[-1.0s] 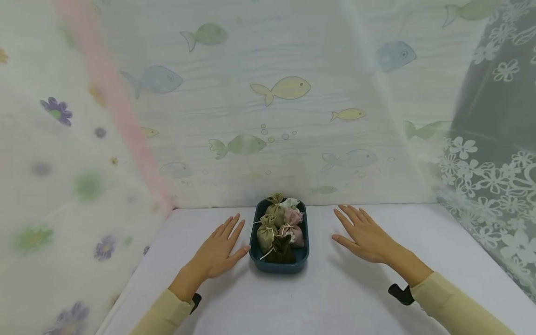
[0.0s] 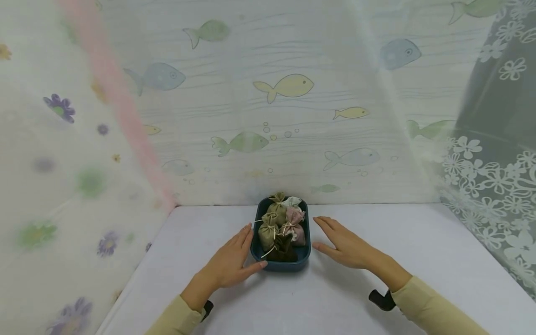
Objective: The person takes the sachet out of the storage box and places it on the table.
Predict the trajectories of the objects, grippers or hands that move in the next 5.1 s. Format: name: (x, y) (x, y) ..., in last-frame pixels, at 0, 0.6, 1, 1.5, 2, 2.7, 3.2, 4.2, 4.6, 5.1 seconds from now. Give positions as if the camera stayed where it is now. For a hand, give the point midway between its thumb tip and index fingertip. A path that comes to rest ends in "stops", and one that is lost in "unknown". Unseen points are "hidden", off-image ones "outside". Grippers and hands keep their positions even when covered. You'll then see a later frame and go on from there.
dark brown sachet: (282, 249) (282, 249) (282, 249) (281, 249) (281, 247) (296, 236) (314, 229) (341, 215) (352, 209) (357, 206)
right hand: (311, 230) (293, 237) (282, 242) (278, 246) (280, 238) (296, 228) (313, 223) (341, 209) (351, 202) (357, 199)

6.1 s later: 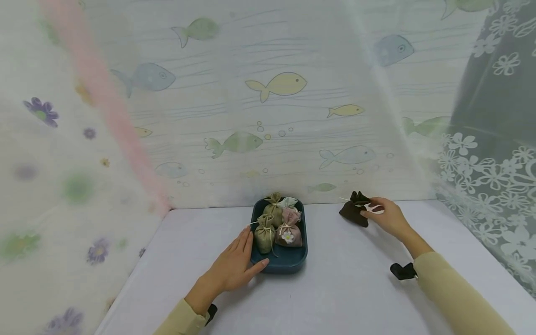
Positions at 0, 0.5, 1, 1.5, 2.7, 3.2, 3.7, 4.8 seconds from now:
beige-green sachet with cream string: (264, 236) (264, 236) (264, 236) (264, 236) (264, 236) (264, 236) (261, 240) (277, 235)
right hand: (361, 205) (367, 211) (357, 218) (332, 226) (274, 233) (267, 227) (262, 237) (274, 226)

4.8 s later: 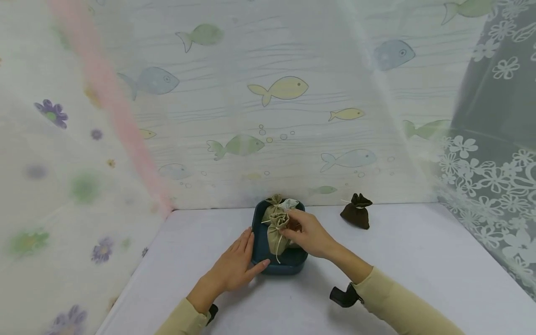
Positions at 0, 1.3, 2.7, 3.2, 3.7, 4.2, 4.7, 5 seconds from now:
beige-green sachet with cream string: (278, 235) (319, 220) (324, 214) stops
right hand: (276, 227) (320, 215) (327, 210) (325, 213) (328, 213) (330, 221) (321, 226) (310, 228)

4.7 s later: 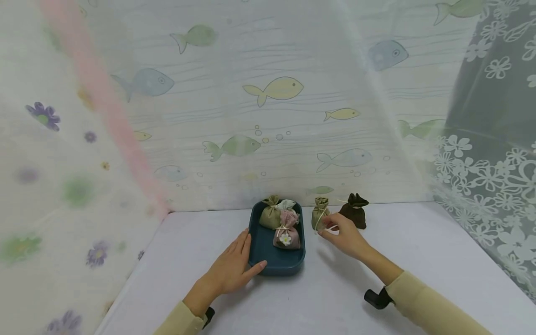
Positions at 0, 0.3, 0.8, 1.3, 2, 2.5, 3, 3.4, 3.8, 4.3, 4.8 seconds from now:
pink sachet with white flower: (286, 233) (286, 233) (286, 233) (285, 233) (283, 234) (284, 233) (289, 229) (296, 228) (308, 229) (324, 231) (337, 230)
right hand: (318, 227) (307, 228) (294, 227) (285, 231) (282, 232) (284, 230) (288, 225) (296, 224) (309, 227) (326, 229) (340, 227)

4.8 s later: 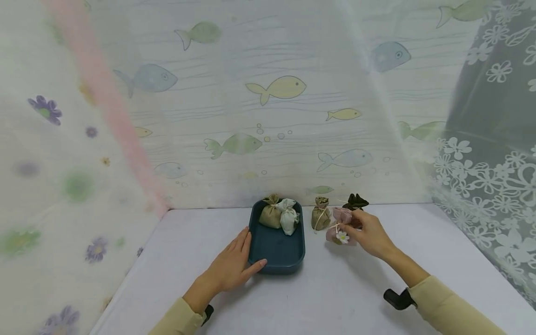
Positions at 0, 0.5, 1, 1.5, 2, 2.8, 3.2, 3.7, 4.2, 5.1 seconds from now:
pink sachet with white flower: (339, 229) (352, 226) (357, 228) (362, 222) stops
right hand: (340, 227) (353, 223) (357, 223) (363, 225) (363, 228) (327, 224) (311, 219) (297, 213) (289, 210) (284, 215)

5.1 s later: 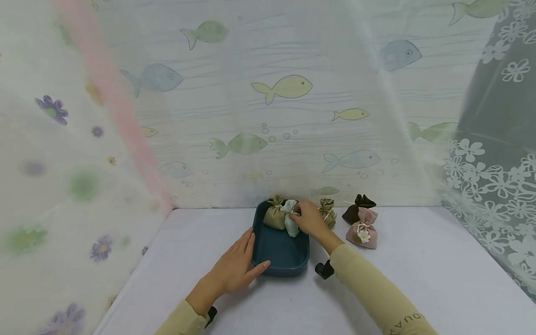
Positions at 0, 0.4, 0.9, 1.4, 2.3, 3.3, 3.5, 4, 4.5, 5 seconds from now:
white sachet: (291, 219) (291, 218) (293, 216) (307, 220) (333, 232) stops
right hand: (288, 216) (291, 215) (291, 211) (306, 214) (330, 226) (331, 225) (324, 223) (299, 212) (286, 204) (280, 205)

